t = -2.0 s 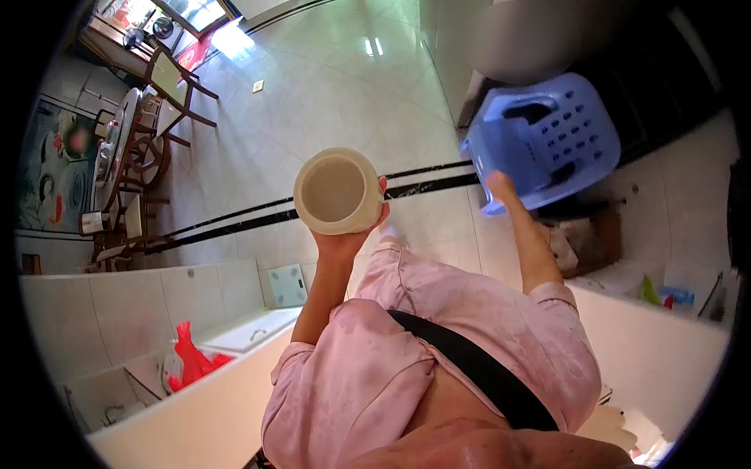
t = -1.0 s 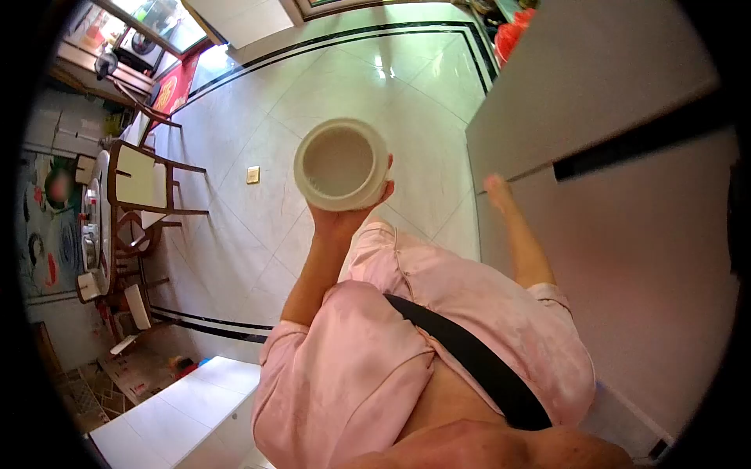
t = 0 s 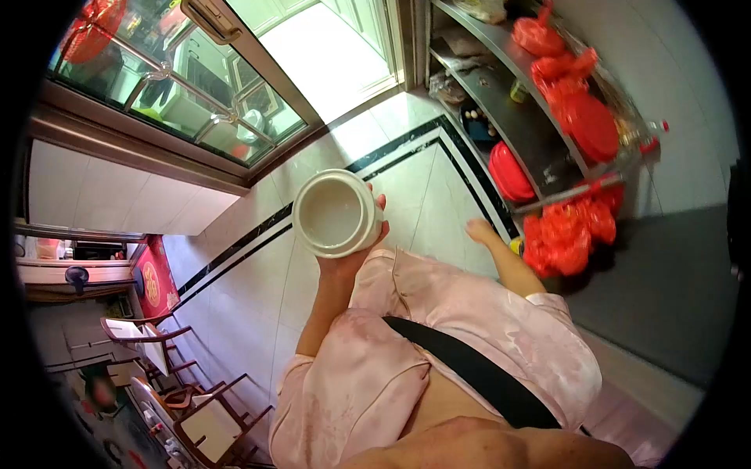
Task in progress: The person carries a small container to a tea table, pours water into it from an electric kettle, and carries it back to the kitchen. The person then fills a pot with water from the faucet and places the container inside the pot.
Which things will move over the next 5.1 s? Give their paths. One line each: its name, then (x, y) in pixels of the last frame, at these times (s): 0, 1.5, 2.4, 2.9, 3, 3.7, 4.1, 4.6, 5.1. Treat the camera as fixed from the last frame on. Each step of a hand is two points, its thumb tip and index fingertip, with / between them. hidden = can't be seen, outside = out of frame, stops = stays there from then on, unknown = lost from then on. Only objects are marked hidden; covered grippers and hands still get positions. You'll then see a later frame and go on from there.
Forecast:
white ceramic container: (336, 213) outside outside outside stops
left hand: (312, 206)/(347, 184) outside outside outside outside stops
right hand: (466, 227)/(468, 229) outside outside outside outside outside outside outside outside

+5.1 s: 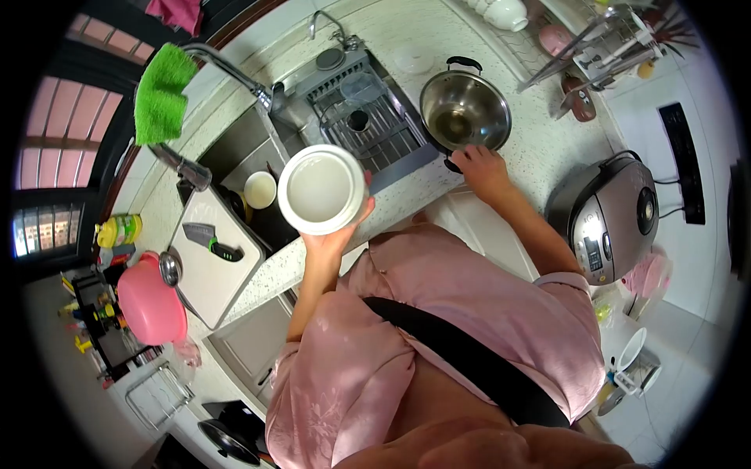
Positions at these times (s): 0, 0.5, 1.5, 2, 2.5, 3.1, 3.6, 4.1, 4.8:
white ceramic container: (322, 190) (369, 156) (471, 93) (485, 85) (463, 106) stops
steel pot with black handles: (465, 113) (454, 101) (455, 106) (408, 94) (312, 115) (296, 125) (225, 216) (224, 204) (211, 214)
chrome kitchen faucet: (221, 66) (221, 66) (221, 66) (221, 66) (221, 66) (221, 66) (225, 73) (175, 160) (175, 160)
left hand: (295, 187)/(329, 161) (327, 151)/(362, 127) (457, 157)/(459, 167) (368, 143)/(375, 156) (293, 162)/(303, 171) (284, 175)/(295, 182) (248, 249)/(259, 251) (249, 230)/(260, 230) (211, 252)/(198, 261)
right hand: (468, 168)/(461, 158) (398, 196)/(380, 93) (481, 114)/(461, 50) (492, 106)/(480, 39) (464, 126)/(454, 76) (450, 126)/(437, 69) (281, 118)/(259, 89) (262, 179)/(280, 175) (264, 195)/(267, 199)

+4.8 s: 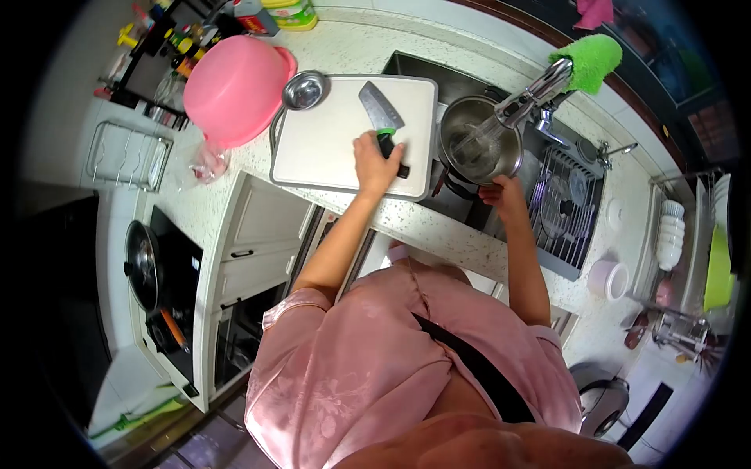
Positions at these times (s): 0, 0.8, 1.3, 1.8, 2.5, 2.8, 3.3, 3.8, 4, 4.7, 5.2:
steel pot with black handles: (480, 141) (456, 136) (460, 141) (495, 154) (509, 166) (508, 169) (500, 167) (499, 171) (502, 174) (510, 182) (507, 180)
knife with green and black handle: (384, 127) (334, 121) (334, 131) stops
chrome kitchen faucet: (537, 91) (537, 91) (537, 91) (537, 91) (537, 91) (537, 91) (537, 91) (514, 80) (535, 99) (552, 109) (552, 109)
left hand: (400, 144)/(376, 131) (345, 140)/(328, 123) (428, 174)/(432, 182) (454, 172)/(456, 183) (468, 183)/(468, 193) (471, 189)/(470, 196) (460, 186)/(460, 192) (461, 191)/(461, 199) (460, 193)/(461, 201) (470, 205)/(470, 211) (472, 204)/(471, 208)
right hand: (496, 175)/(488, 178) (477, 169)/(476, 167) (474, 177)/(472, 171) (520, 196)/(516, 190) (522, 217)/(515, 215) (523, 217)/(515, 214) (539, 125)/(548, 108) (522, 99)/(523, 96) (533, 117)/(531, 113) (544, 213)/(549, 209) (527, 196)/(529, 190)

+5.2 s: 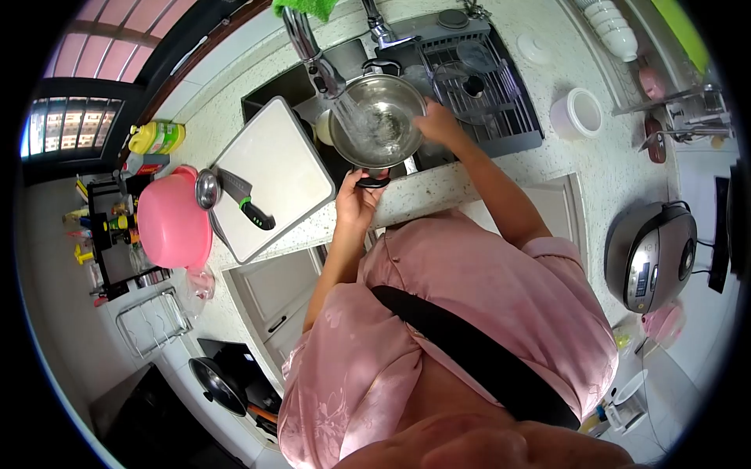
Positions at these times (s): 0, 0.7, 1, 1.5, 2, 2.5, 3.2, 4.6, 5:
left hand: (359, 171)/(361, 174) (366, 179)/(378, 184) (369, 181)/(375, 187) (371, 181)/(378, 187) (380, 202)/(383, 187) (365, 194)/(369, 189) (370, 192)/(375, 190) (373, 181)/(379, 184) (372, 182)/(381, 181)

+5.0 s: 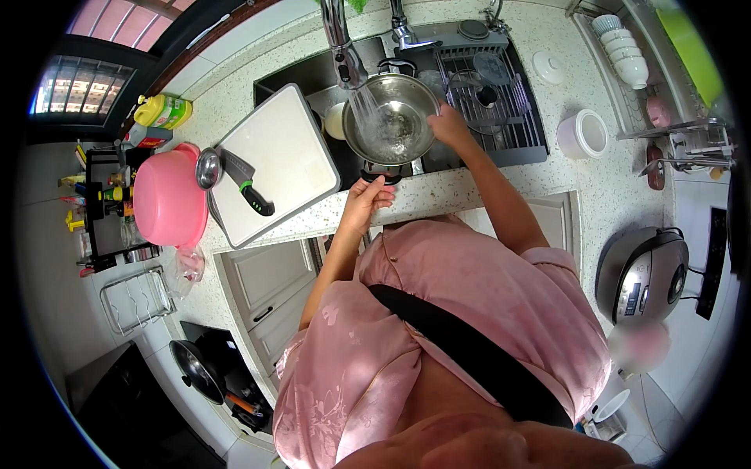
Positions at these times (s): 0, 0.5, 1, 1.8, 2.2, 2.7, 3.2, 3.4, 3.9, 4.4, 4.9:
right hand: (431, 116)/(430, 105) (430, 115)/(431, 105) (431, 116)/(429, 104) (431, 116)/(430, 106) (430, 117)/(431, 105) (430, 117)/(431, 105) (430, 116)/(431, 105) (430, 116)/(431, 105) (431, 116)/(430, 103) (429, 113)/(433, 107) (418, 19)/(420, 27)

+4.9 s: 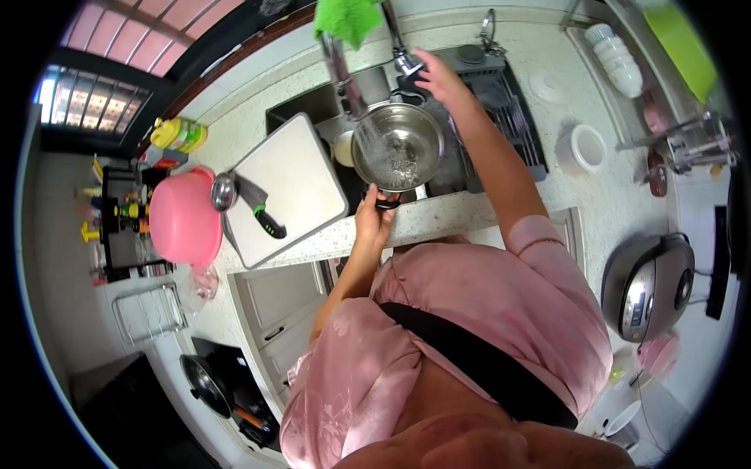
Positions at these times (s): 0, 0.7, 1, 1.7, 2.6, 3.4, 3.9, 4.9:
white ceramic container: (581, 150) (579, 147) (574, 147) (418, 142) (398, 152) (398, 154) (394, 154) (397, 165)
steel pot with black handles: (398, 148) (408, 145) (407, 145) (396, 149) (401, 157) (401, 156) (401, 157) (399, 169)
left hand: (370, 187)/(377, 200) (376, 183)/(385, 186) (377, 182)/(384, 197) (374, 182)/(383, 196) (373, 188)/(380, 203) (372, 188)/(381, 202) (372, 188)/(381, 204) (365, 209)/(375, 227)
right hand: (415, 49)/(418, 56) (567, 162)/(590, 119) (570, 160)/(585, 116) (433, 162)/(403, 103) (412, 173)/(378, 131) (409, 177)/(377, 135) (396, 168)/(380, 125) (407, 102)/(410, 115)

